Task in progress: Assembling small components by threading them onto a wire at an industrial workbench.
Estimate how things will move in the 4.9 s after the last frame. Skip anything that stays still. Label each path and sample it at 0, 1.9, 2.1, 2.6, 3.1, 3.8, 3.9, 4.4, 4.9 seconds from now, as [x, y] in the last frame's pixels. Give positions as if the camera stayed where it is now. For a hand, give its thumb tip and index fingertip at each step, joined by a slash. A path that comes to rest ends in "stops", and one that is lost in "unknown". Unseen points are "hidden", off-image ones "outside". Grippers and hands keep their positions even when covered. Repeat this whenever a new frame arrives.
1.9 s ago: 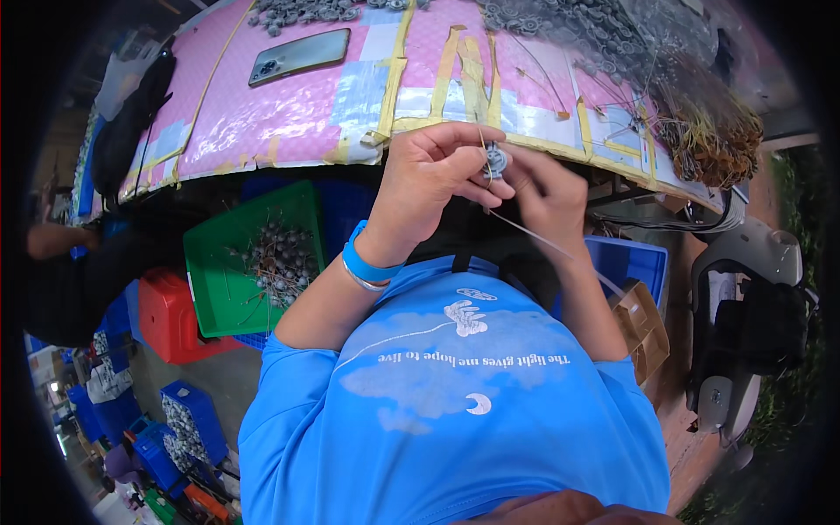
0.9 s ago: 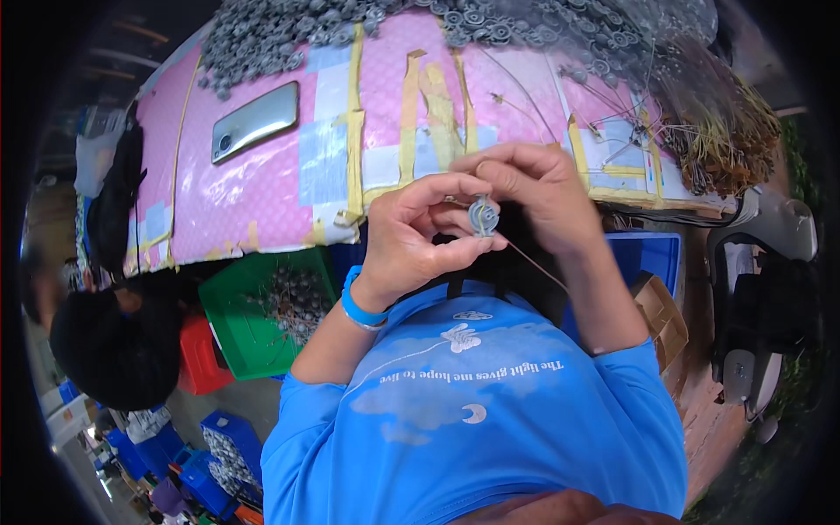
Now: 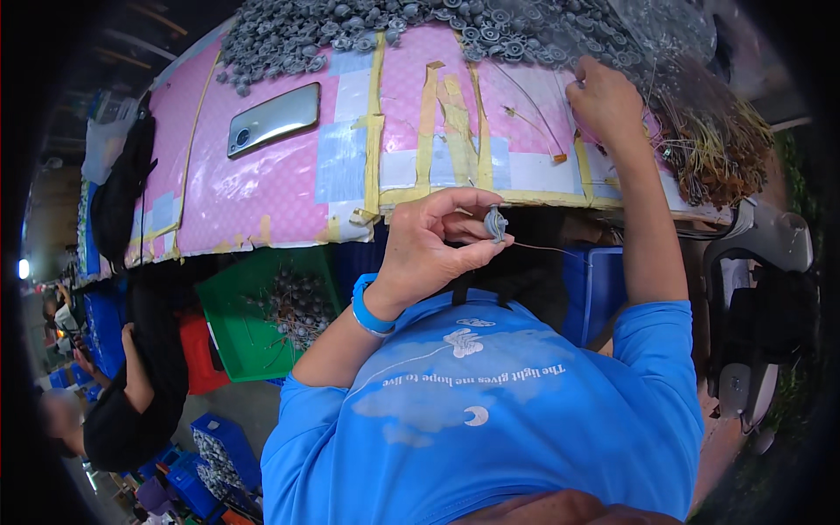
smartphone: [274, 119] [274, 119] [274, 119] [274, 119] [274, 119] [274, 119] [274, 119] [284, 122] [296, 106]
gray plastic disc: [495, 224] [500, 239] [515, 221] [477, 230] [427, 275] hidden hidden hidden hidden
thin wire: [532, 245] [516, 263] [517, 247] [518, 210] [469, 308] hidden hidden hidden hidden
gray plastic dome cap: hidden [510, 235] [522, 215] [488, 226] [436, 271] hidden hidden hidden hidden
left hand: [499, 243]/[494, 203] [487, 252]/[514, 212] [506, 244]/[518, 191] [474, 244]/[467, 223] [419, 286]/[417, 265] [281, 336]/[253, 321] [258, 310]/[237, 300] [261, 155]/[255, 135] [258, 147]/[263, 126]
right hand: [571, 81]/[586, 74] [523, 231]/[500, 207] [538, 212]/[503, 187] [526, 207]/[513, 189] [457, 284]/[443, 255] [472, 220]/[456, 189] [543, 171]/[538, 148] [595, 152]/[606, 137] [599, 158]/[605, 140]

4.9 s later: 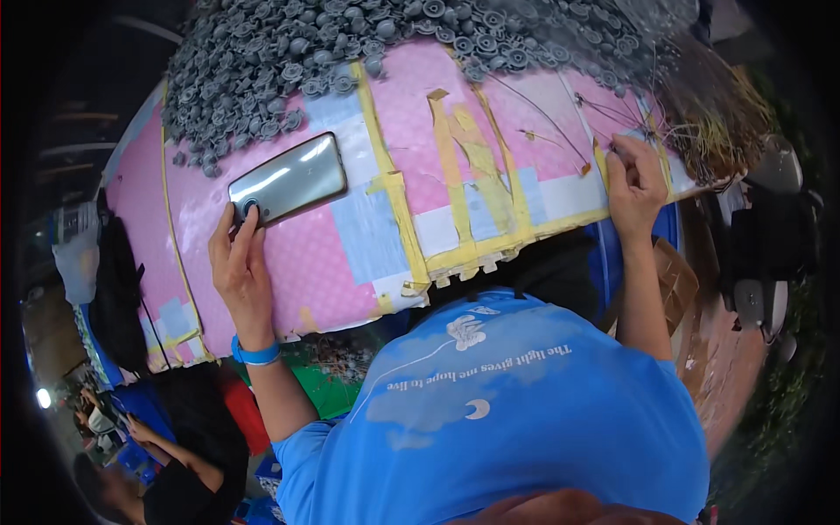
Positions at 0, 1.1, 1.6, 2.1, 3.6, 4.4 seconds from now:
smartphone: [287, 180] [288, 200] stops
gray plastic disc: hidden hidden [532, 198] [484, 227] [504, 215] [498, 239]
thin wire: hidden [619, 122] [545, 228] [499, 248] [572, 230] [579, 239]
left hand: [257, 232]/[254, 209] [357, 112]/[358, 94] [538, 222]/[529, 177] [474, 231]/[479, 198] [517, 235]/[498, 188] [513, 257]/[487, 216]
right hand: [611, 157]/[616, 140] [615, 150]/[617, 142] [565, 233]/[555, 222] [513, 262]/[508, 246] [513, 84]/[511, 71] [528, 116]/[518, 107]

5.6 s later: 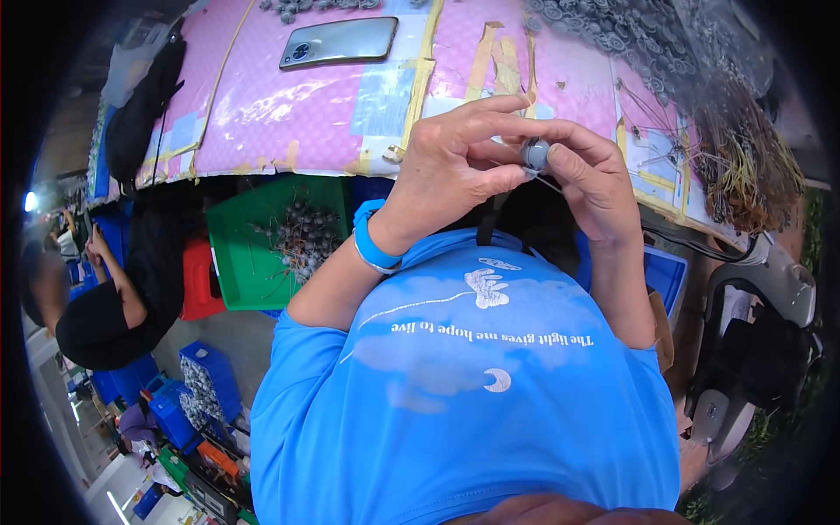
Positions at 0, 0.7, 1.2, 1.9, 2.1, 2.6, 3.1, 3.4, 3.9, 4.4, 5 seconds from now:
gray plastic disc: [529, 156] [522, 140] [474, 172] [386, 179] [285, 232] hidden hidden hidden hidden hidden hidden
thin wire: [549, 185] [569, 140] [492, 237] [430, 217] [318, 241] hidden hidden hidden hidden hidden hidden
gray plastic dome cap: [539, 155] [534, 138] [485, 170] [398, 176] [291, 229] hidden hidden hidden hidden hidden hidden
gray plastic disc: hidden hidden hidden hidden hidden hidden hidden [436, 5] [436, 137] [458, 165] [511, 128]
left hand: [518, 169]/[536, 124] [514, 157]/[514, 122] [473, 188]/[476, 151] [382, 200]/[374, 169] [284, 252]/[270, 219] [356, 47]/[351, 34] outside [447, 12]/outside [443, 146]/[441, 116] [464, 177]/[464, 143] [518, 140]/[520, 115]
right hand: [553, 147]/[529, 128] [547, 150]/[542, 118] [505, 180]/[493, 152] [471, 171]/[463, 140] [436, 327]/[394, 284] [469, 372]/[456, 329] [639, 166]/[645, 157] [623, 88]/[632, 87] [604, 87]/[611, 88] [621, 85]/[630, 88] [557, 119]/[548, 121]

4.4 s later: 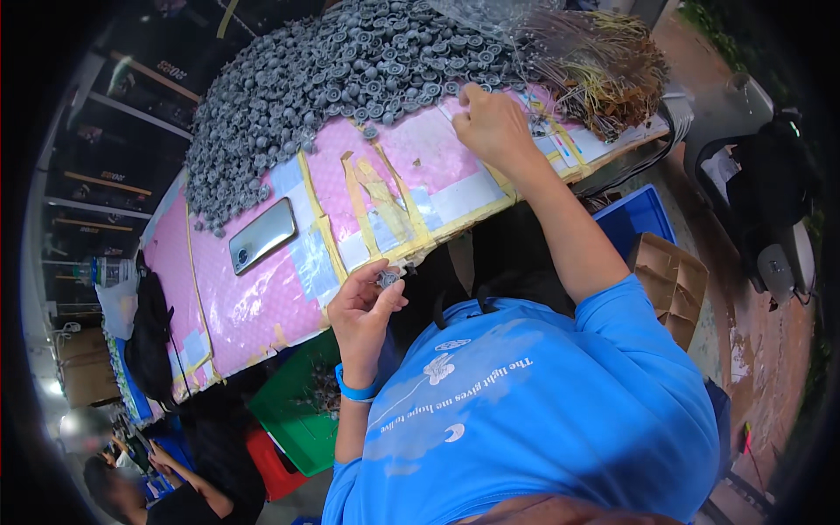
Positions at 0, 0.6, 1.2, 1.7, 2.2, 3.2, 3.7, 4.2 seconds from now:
gray plastic disc: [388, 277] [406, 223] [414, 217] [404, 237] [431, 261] [416, 251] [405, 259] [394, 258]
thin wire: hidden [431, 173] [443, 202] [463, 269] [485, 291] [481, 255] [456, 253] hidden
gray plastic dome cap: hidden hidden hidden hidden hidden hidden [432, 121] [398, 253]
left hand: [398, 283]/[383, 258] [415, 229]/[407, 208] [415, 231]/[408, 196] [390, 238]/[399, 215] [417, 254]/[424, 238] [424, 267]/[410, 233] [417, 272]/[396, 239] [407, 272]/[380, 240]
right hand: [461, 117]/[470, 111] [427, 193]/[426, 197] [446, 225]/[450, 227] [443, 253]/[439, 245] [427, 205]/[418, 217] [423, 101]/[411, 94] [442, 125]/[442, 121] [415, 261]/[399, 242]

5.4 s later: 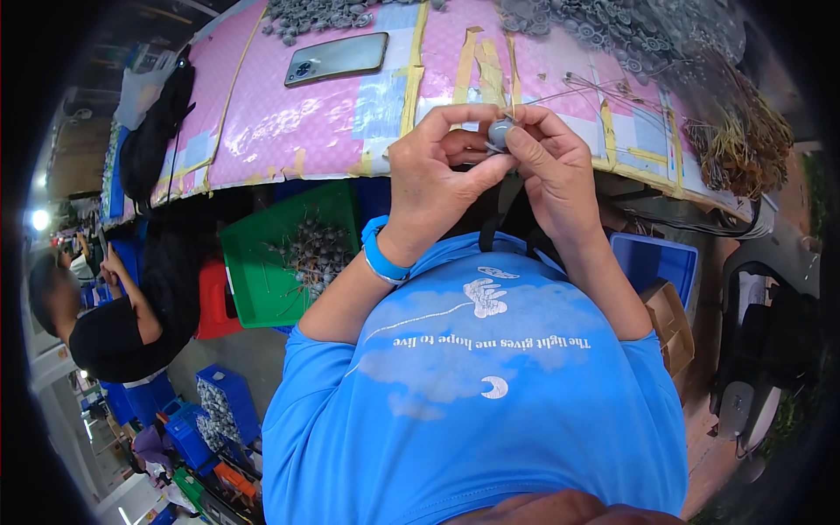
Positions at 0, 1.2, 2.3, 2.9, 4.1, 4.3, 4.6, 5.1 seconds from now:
gray plastic disc: hidden hidden [451, 125] [496, 133] [507, 169] [511, 148] [485, 139] [492, 148]
thin wire: hidden hidden [508, 89] [495, 97] [537, 231] [557, 220] [561, 184] [541, 188]
left hand: [507, 160]/[496, 111] [319, 129]/[309, 110] [458, 130]/[460, 111] [491, 150]/[495, 110] [497, 152]/[507, 142] [507, 167]/[512, 127] [494, 159]/[490, 117] [493, 165]/[493, 128]
right hand: [517, 131]/[503, 111] [567, 75]/[584, 80] [519, 97]/[514, 94] [513, 151]/[515, 149] [519, 124]/[504, 128] [512, 120]/[499, 124] [509, 73]/[505, 67] [530, 50]/[533, 44]

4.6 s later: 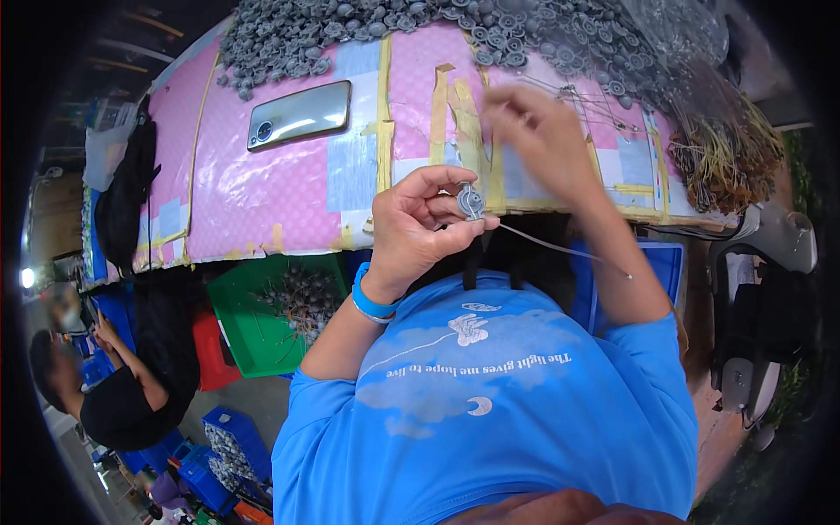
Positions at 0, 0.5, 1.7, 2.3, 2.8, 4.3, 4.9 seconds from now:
gray plastic disc: [470, 202] [478, 209] [463, 234] [504, 224] [479, 220] hidden hidden
thin wire: [551, 245] [530, 250] hidden hidden [528, 200] hidden hidden
gray plastic dome cap: hidden hidden [473, 227] [511, 219] [489, 216] hidden hidden
left hand: [481, 224]/[474, 176] [480, 229]/[477, 186] [465, 245]/[465, 210] [496, 246]/[506, 188] [479, 236]/[468, 213] [372, 136]/[371, 109] [431, 43]/[428, 30]
right hand: [491, 118]/[485, 110] [510, 82]/[512, 75] [480, 236]/[475, 218] [519, 221]/[489, 195] [509, 218]/[497, 189] [593, 75]/[589, 57] [638, 125]/[629, 117]

